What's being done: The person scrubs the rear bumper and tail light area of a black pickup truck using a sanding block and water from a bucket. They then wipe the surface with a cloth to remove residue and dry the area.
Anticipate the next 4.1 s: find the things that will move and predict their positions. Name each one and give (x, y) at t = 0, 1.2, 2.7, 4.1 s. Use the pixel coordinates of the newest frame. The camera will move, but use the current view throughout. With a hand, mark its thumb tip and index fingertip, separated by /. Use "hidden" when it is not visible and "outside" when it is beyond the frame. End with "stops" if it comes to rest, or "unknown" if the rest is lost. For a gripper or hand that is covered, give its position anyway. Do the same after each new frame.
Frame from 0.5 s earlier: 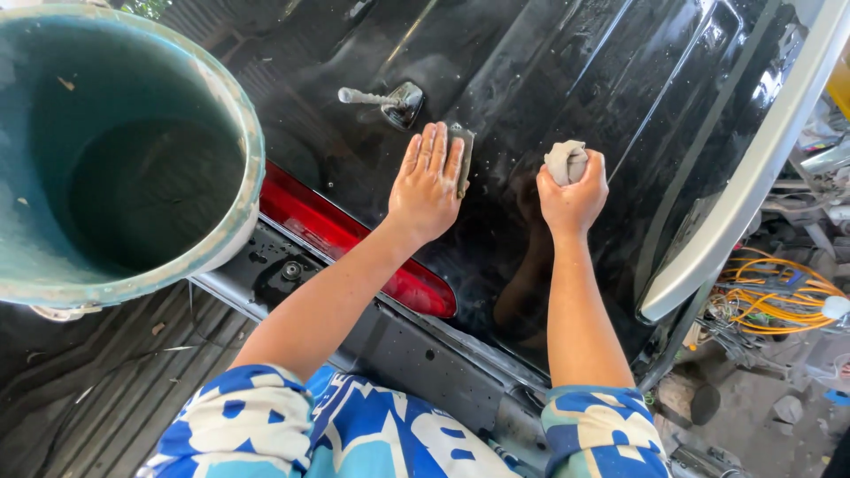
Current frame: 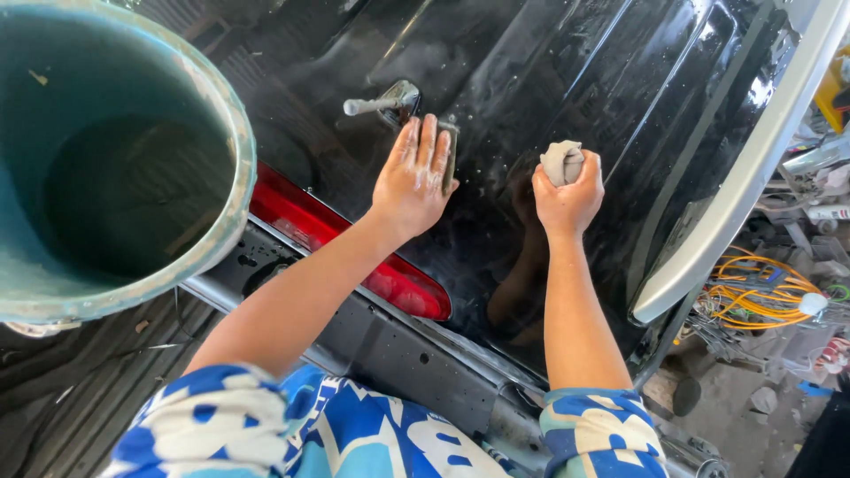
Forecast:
dark sanding block: (441, 154) (448, 156) (342, 145) (338, 127)
left hand: (457, 180)/(445, 127) (467, 170)/(446, 116) (391, 184)/(377, 137) (353, 141)/(367, 99)

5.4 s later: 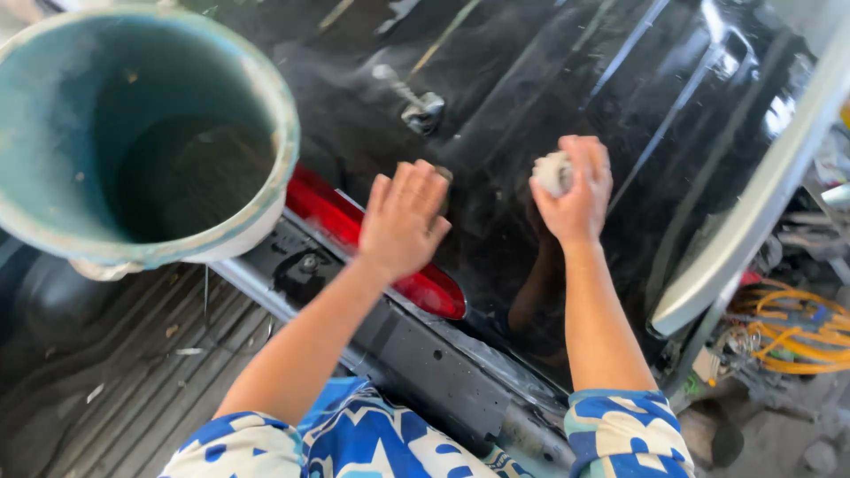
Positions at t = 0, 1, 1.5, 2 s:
dark sanding block: (428, 190) (509, 56) (495, 45) (507, 83)
wadded beige cloth: (554, 174) (613, 136) (623, 192) (628, 188)
left hand: (437, 210)/(423, 159) (528, 88)/(510, 39) (516, 79)/(499, 28) (522, 116)/(514, 63)
right hand: (536, 181)/(573, 143) (594, 140)/(621, 131) (613, 186)/(647, 180) (620, 185)/(652, 182)

